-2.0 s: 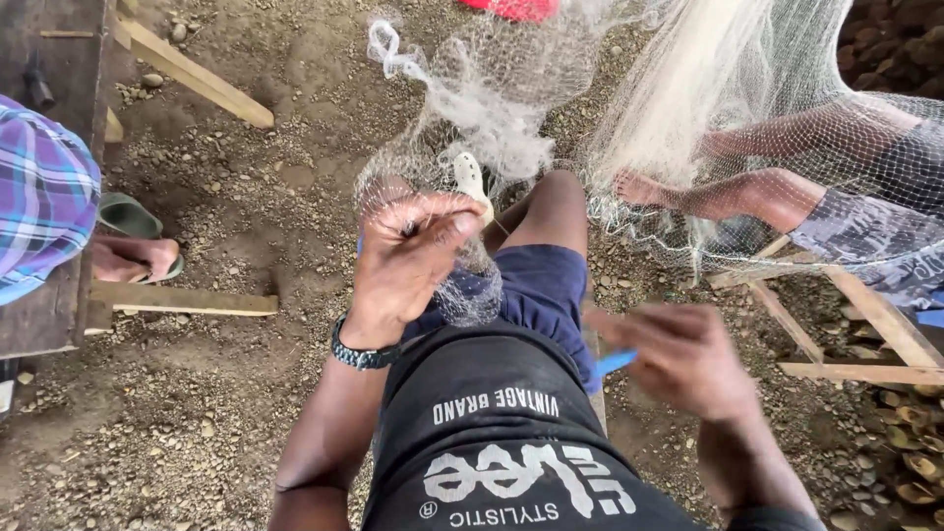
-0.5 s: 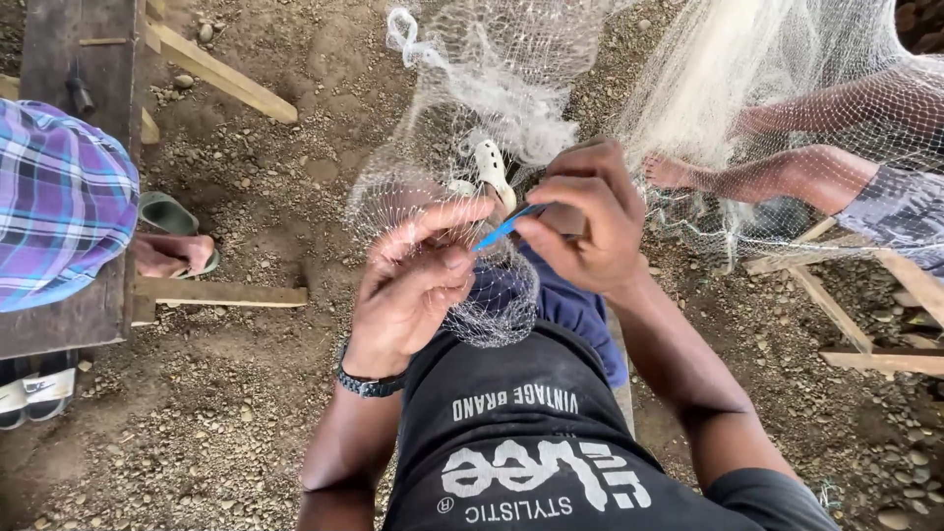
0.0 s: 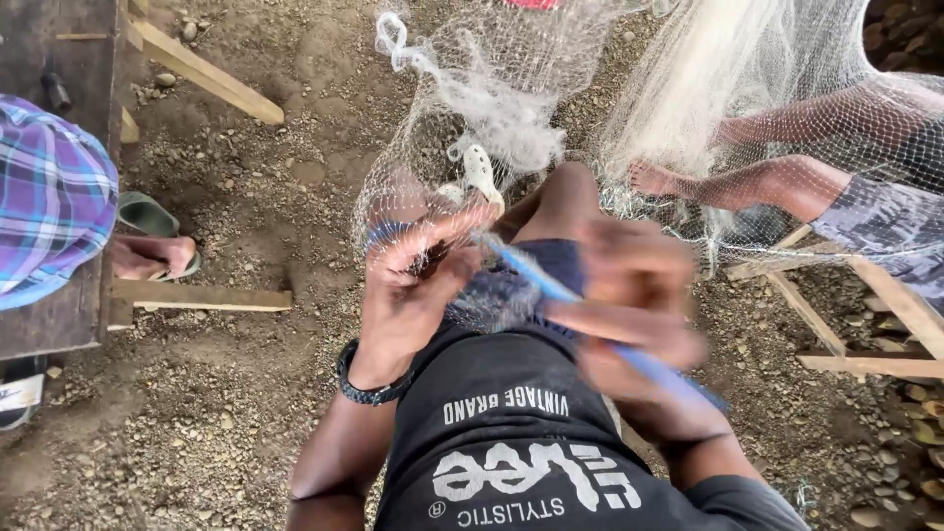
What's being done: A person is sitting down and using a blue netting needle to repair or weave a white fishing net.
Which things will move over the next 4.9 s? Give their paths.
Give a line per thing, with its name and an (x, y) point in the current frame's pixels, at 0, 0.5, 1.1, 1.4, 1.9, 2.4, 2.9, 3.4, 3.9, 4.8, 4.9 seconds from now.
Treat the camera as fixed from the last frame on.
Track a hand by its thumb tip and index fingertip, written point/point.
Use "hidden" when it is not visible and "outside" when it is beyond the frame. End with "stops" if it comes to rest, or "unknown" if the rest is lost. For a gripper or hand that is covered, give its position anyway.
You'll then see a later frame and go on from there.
blue netting needle: (590, 317) (589, 316) (587, 314) (522, 217) (723, 276) (703, 163) (705, 145) (701, 307) (512, 300) (497, 309) (629, 413)
left hand: (473, 265)/(473, 232) (478, 271)/(483, 232) (504, 243)/(501, 223) (475, 245)/(497, 246) (471, 240)/(481, 216) (490, 260)/(477, 225) (482, 250)/(476, 220) (458, 251)/(456, 232) (441, 240)/(444, 229) (472, 239)/(479, 221) (470, 243)/(475, 224)
right hand: (597, 328)/(576, 309) (930, 318)/(846, 281) (597, 292)/(554, 238) (546, 205)/(545, 186) (762, 303)/(742, 274) (652, 154)/(656, 131) (649, 108)/(651, 96) (646, 305)/(628, 286) (535, 303)/(509, 270) (532, 342)/(491, 311) (735, 451)/(638, 408)

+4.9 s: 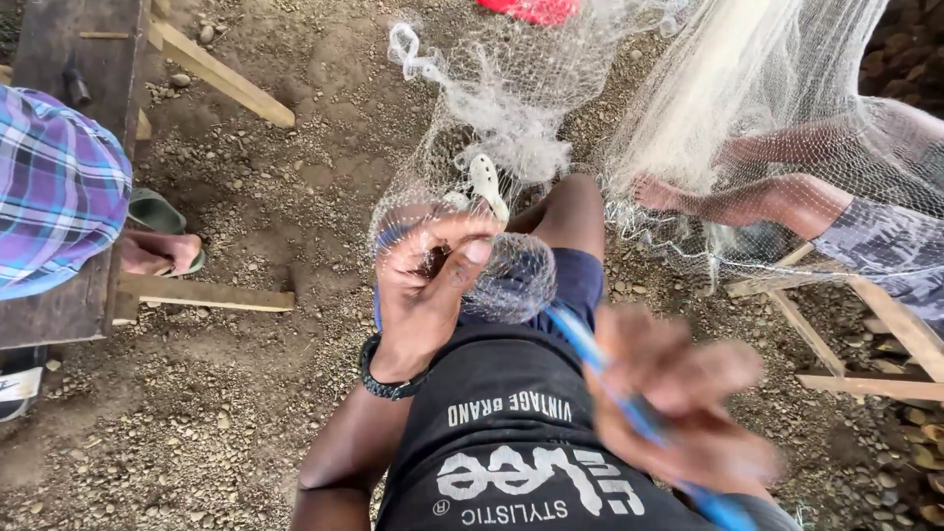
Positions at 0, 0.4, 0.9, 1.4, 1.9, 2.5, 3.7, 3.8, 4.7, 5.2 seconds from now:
blue netting needle: (637, 416) (618, 320) (640, 325) (553, 312) (556, 314) (595, 232) (784, 315) (784, 310) (548, 252) (594, 249)
white fishing net: (463, 145) (460, 149) (473, 146) (459, 146) (468, 144) (482, 139) (474, 145) (470, 140) (489, 139) (513, 140)
left hand: (482, 251)/(488, 233) (489, 269)/(481, 248) (493, 254)/(494, 231) (433, 197)/(448, 182) (431, 199)/(448, 189) (455, 216)/(457, 190) (467, 230)/(460, 206) (471, 230)/(467, 208) (497, 217)/(522, 232) (506, 215)/(525, 232)
right hand: (739, 454)/(646, 410) (604, 331)/(602, 287) (588, 318)/(577, 290) (510, 307)/(502, 287) (518, 308)/(513, 294) (597, 230)/(553, 218) outside/(920, 377) outside/(906, 369) (554, 273)/(534, 244) (595, 254)/(571, 205)

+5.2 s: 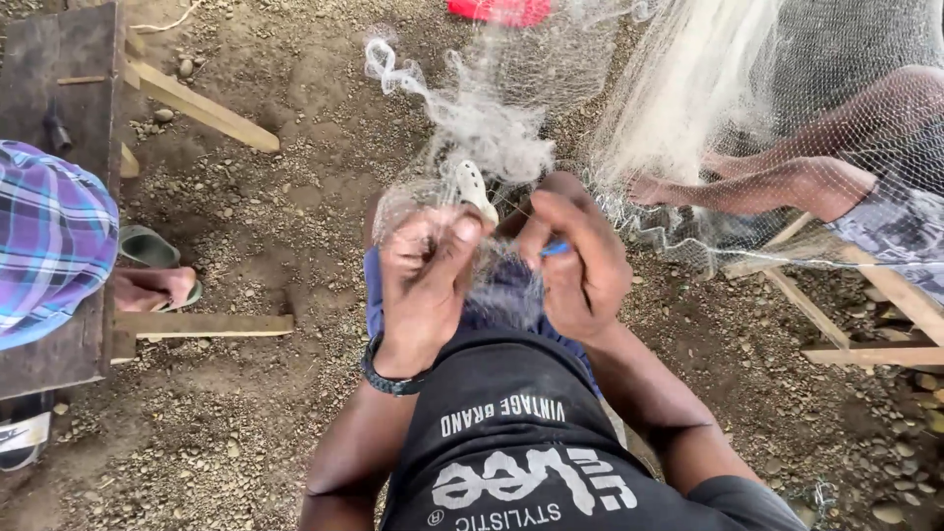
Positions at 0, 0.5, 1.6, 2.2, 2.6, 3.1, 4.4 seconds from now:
blue netting needle: (556, 249) (668, 270) (540, 379) (582, 275) (508, 222) (535, 285) (533, 300)
white fishing net: (466, 148) (432, 146) (463, 158) (457, 144) (451, 151) (457, 151) (468, 140)
left hand: (467, 223)/(489, 238) (440, 233)/(435, 214) (477, 245)/(489, 234) (484, 245)/(481, 227) (477, 255)/(486, 245) (512, 243)/(507, 229) (401, 175)/(439, 169)
right hand: (557, 254)/(530, 207) (652, 284)/(632, 266) (520, 352)/(505, 338) (582, 276)/(605, 229) (525, 217)/(521, 206) (588, 330)/(566, 285) (492, 285)/(490, 277)

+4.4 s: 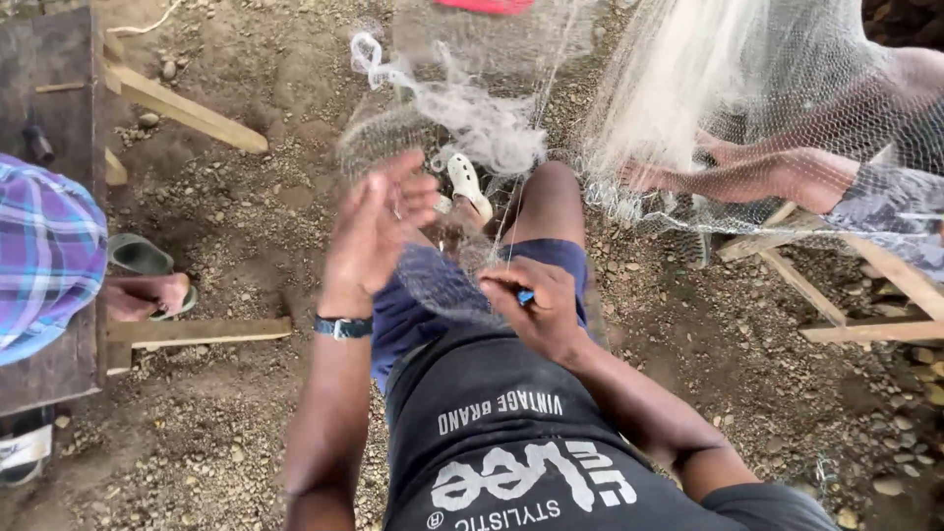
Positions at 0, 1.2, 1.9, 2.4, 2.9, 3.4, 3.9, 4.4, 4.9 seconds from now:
blue netting needle: (525, 296) (536, 216) (485, 279) (751, 281) (546, 387) (489, 225) (774, 172) (598, 130) (615, 198)
white fishing net: (450, 136) (400, 155) (428, 150) (422, 153) (449, 145) (431, 151) (401, 153) (402, 154) (390, 151)
left hand: (383, 176)/(423, 167) (421, 213)/(432, 195) (461, 233)/(466, 215) (456, 264)/(460, 247) (498, 243)/(500, 221) (451, 249)/(470, 239) (426, 243)/(443, 235) (457, 253)/(443, 230) (429, 252)/(418, 234)
right hand: (482, 283)/(480, 274) (555, 211)/(540, 188) (474, 301)/(463, 280) (908, 344)/(843, 327) (585, 409)/(498, 324) (512, 206)/(507, 191) (814, 172)/(794, 146) (549, 120)/(547, 117) (567, 203)/(561, 186)

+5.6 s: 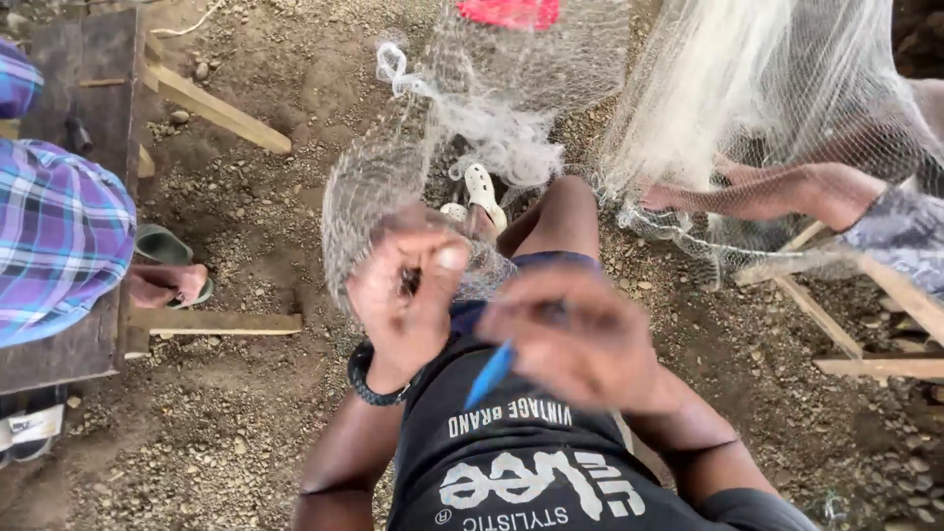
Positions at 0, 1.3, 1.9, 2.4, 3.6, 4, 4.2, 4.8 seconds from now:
blue netting needle: (491, 373) (481, 231) (687, 334) (566, 355) (535, 259) (553, 189) (485, 250) (513, 298)
white fishing net: (445, 148) (423, 155) (438, 154) (444, 154) (473, 123) (392, 124) (385, 127) (438, 127)
left hand: (455, 253)/(455, 245) (450, 230)/(463, 221) (482, 260)/(474, 240) (498, 261)/(494, 240) (469, 157)/(483, 133) (338, 147)/(361, 140) (338, 149)/(369, 137) (385, 166)/(415, 157)
right hand: (519, 365)/(479, 330) (499, 234)/(487, 202) (627, 313)/(626, 298) (546, 323)/(531, 306) (523, 242)/(509, 226) (573, 177)/(498, 167) (516, 236)/(473, 212) (536, 284)/(494, 251)

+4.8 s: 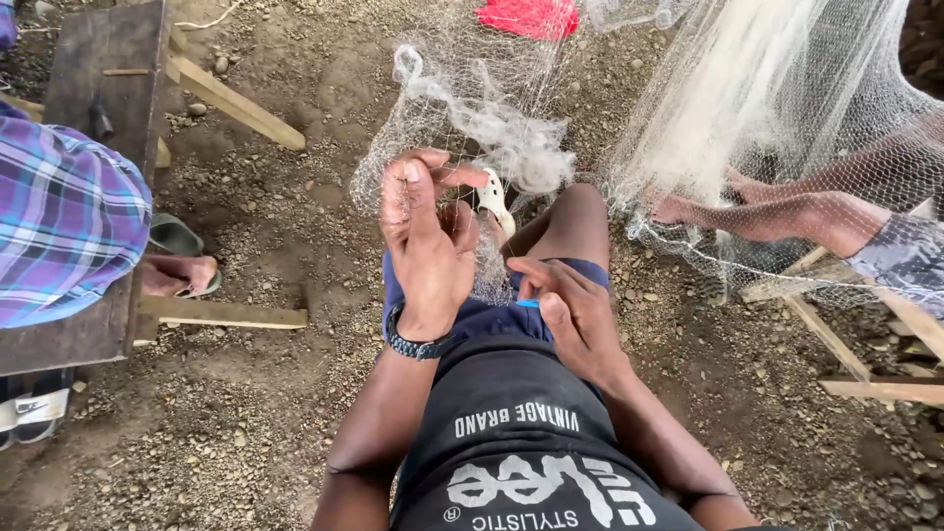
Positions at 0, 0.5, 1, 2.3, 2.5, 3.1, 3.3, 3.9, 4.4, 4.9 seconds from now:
blue netting needle: (528, 304) (528, 297) (551, 279) (494, 185) (496, 193) (691, 257) (795, 271) (667, 265) (501, 387) (543, 251)
white fishing net: (463, 133) (469, 138) (472, 136) (465, 132) (462, 136) (466, 132) (468, 138) (507, 157) (519, 147) (511, 157)
left hand: (409, 168)/(438, 161) (406, 176)/(436, 175) (392, 179)/(415, 181) (384, 185)/(408, 184) (383, 184)/(408, 183) (396, 176)/(418, 184) (412, 182)/(439, 186) (519, 220)/(523, 205) (522, 233)/(526, 229) (506, 220)/(521, 241)
right hand: (552, 291)/(511, 256) (552, 285)/(513, 255) (570, 266)/(522, 234) (508, 193)/(502, 187) (512, 199)/(503, 190) (694, 223)/(664, 219) (920, 341)/(897, 302) (680, 276)/(657, 257) (539, 361)/(501, 353) (563, 254)/(550, 233)

